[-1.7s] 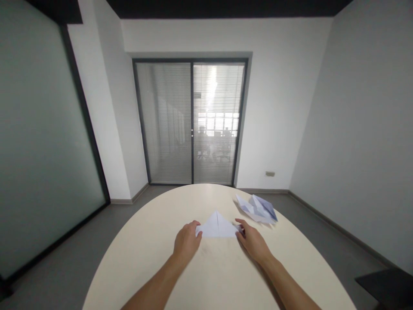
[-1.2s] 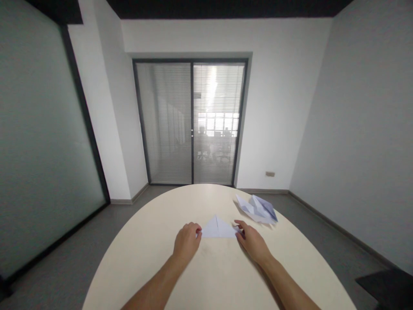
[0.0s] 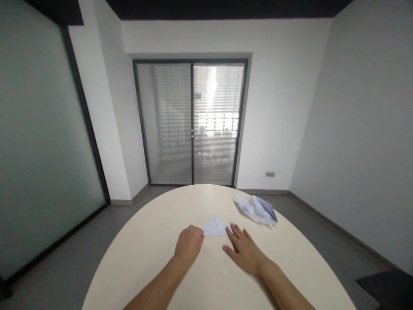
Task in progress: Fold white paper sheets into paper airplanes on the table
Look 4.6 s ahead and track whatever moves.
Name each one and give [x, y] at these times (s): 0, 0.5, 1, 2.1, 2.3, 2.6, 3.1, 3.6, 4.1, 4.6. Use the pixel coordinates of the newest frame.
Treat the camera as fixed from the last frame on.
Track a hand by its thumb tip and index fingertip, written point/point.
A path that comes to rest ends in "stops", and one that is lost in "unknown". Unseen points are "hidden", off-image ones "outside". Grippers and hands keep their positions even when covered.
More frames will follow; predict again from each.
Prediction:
left hand: [202, 235]/[203, 239] [202, 233]/[203, 238] [201, 233]/[202, 237] [194, 235]/[201, 232] [194, 235]/[200, 236] [195, 232]/[200, 233] [198, 230]/[202, 227] [212, 233]/[212, 221] [213, 237]/[215, 221] [214, 238]/[219, 226]
right hand: [224, 247]/[226, 228] [225, 244]/[226, 227] [232, 237]/[229, 237] [240, 233]/[236, 233] [239, 230]/[236, 230] [238, 230]/[234, 229] [234, 227]/[229, 223] [223, 236]/[219, 230] [223, 242]/[217, 232] [226, 236]/[218, 233]

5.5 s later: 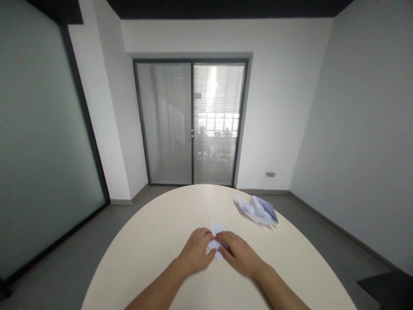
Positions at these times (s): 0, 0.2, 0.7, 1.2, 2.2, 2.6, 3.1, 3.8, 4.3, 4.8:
left hand: [214, 250]/[217, 240] [214, 251]/[217, 240] [215, 252]/[218, 245] [218, 252]/[219, 246] [213, 249]/[217, 242] [215, 252]/[216, 244] [213, 252]/[216, 245] [216, 244]/[219, 245] [211, 238]/[214, 238] [206, 240]/[212, 231]
right hand: [222, 249]/[214, 240] [222, 253]/[218, 233] [223, 249]/[218, 237] [219, 260]/[217, 233] [219, 266]/[216, 233] [219, 261]/[214, 235] [218, 255]/[214, 236] [221, 237]/[219, 247] [224, 238]/[221, 239] [229, 238]/[222, 224]

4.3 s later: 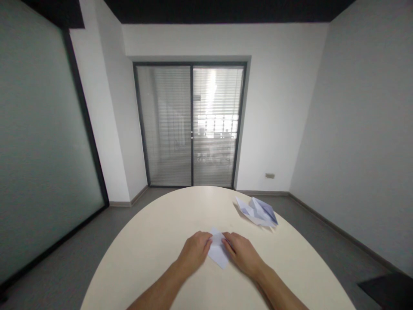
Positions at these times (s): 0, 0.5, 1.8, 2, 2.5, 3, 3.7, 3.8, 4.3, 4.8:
folded white paper sheet: [217, 248] [217, 248] [215, 246] [215, 249] [220, 258] [220, 258] [218, 250] [216, 249] [215, 246] [216, 246]
left hand: [210, 240]/[214, 240] [206, 242]/[211, 233] [209, 243]/[215, 238] [209, 242]/[215, 240] [214, 251]/[219, 248] [215, 249]/[218, 247] [209, 243]/[211, 245] [207, 242]/[209, 244] [205, 240]/[206, 240] [205, 238]/[207, 239]
right hand: [223, 240]/[221, 241] [228, 240]/[221, 226] [221, 256]/[214, 238] [220, 255]/[213, 247] [221, 251]/[216, 242] [221, 248]/[212, 240] [227, 243]/[219, 239] [228, 243]/[220, 239] [231, 241]/[227, 241] [229, 237]/[225, 233]

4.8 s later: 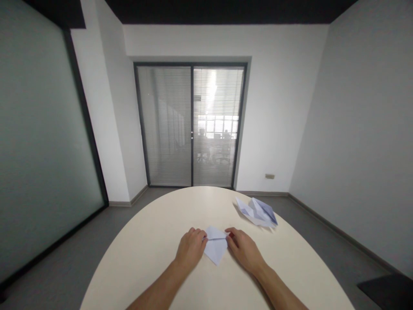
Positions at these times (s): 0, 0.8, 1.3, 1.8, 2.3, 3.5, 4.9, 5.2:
folded white paper sheet: [216, 245] [218, 240] [220, 235] [219, 230] [219, 237] [220, 250] stops
left hand: [206, 238]/[207, 239] [203, 237]/[210, 234] [211, 247]/[214, 238] [204, 230]/[206, 233] [204, 236]/[204, 241] [204, 243]/[212, 244] [214, 249]/[219, 242] [213, 247]/[219, 245]
right hand: [229, 236]/[226, 232] [233, 233]/[227, 230] [235, 227]/[231, 226] [233, 225]/[230, 226] [231, 230]/[229, 228] [234, 242]/[224, 240] [222, 249]/[218, 235] [223, 246]/[217, 238]

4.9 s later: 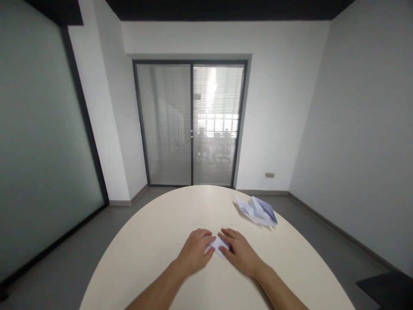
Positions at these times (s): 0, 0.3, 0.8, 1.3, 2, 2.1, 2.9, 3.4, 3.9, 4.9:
folded white paper sheet: [218, 246] [218, 246] [216, 245] [215, 246] [218, 237] [216, 235] [215, 241] [218, 235] [219, 234] [215, 240]
left hand: [213, 249]/[218, 241] [212, 246]/[218, 244] [210, 244]/[213, 240] [211, 247]/[213, 241] [208, 238]/[213, 235] [207, 238]/[214, 236] [212, 242]/[217, 241] [212, 241]/[215, 234] [212, 245]/[218, 240] [205, 234]/[210, 229]
right hand: [221, 248]/[217, 234] [222, 245]/[217, 237] [220, 252]/[214, 236] [220, 255]/[215, 241] [224, 241]/[220, 222] [225, 236]/[221, 228] [224, 241]/[217, 240] [225, 236]/[221, 229] [226, 234]/[227, 220] [227, 245]/[214, 229]

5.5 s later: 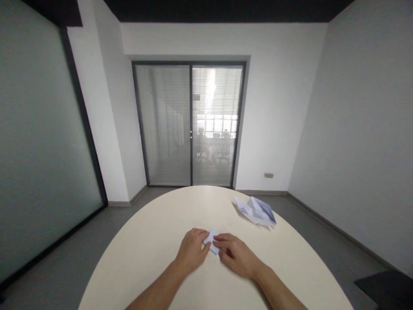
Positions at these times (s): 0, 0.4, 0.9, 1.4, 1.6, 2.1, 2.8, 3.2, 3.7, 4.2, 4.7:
left hand: [209, 242]/[212, 235] [210, 245]/[214, 237] [214, 250]/[219, 250] [215, 257]/[219, 240] [215, 256]/[217, 236] [215, 256]/[217, 235] [215, 257]/[217, 235] [214, 253]/[215, 233] [214, 253]/[215, 234] [211, 246]/[214, 224] [211, 236]/[213, 229]
right hand: [222, 252]/[210, 246] [219, 250]/[214, 246] [221, 255]/[215, 238] [218, 259]/[213, 237] [218, 260]/[215, 235] [218, 262]/[216, 235] [218, 263]/[216, 235] [218, 259]/[217, 235] [220, 258]/[220, 235] [220, 250]/[218, 226] [223, 238]/[220, 234]

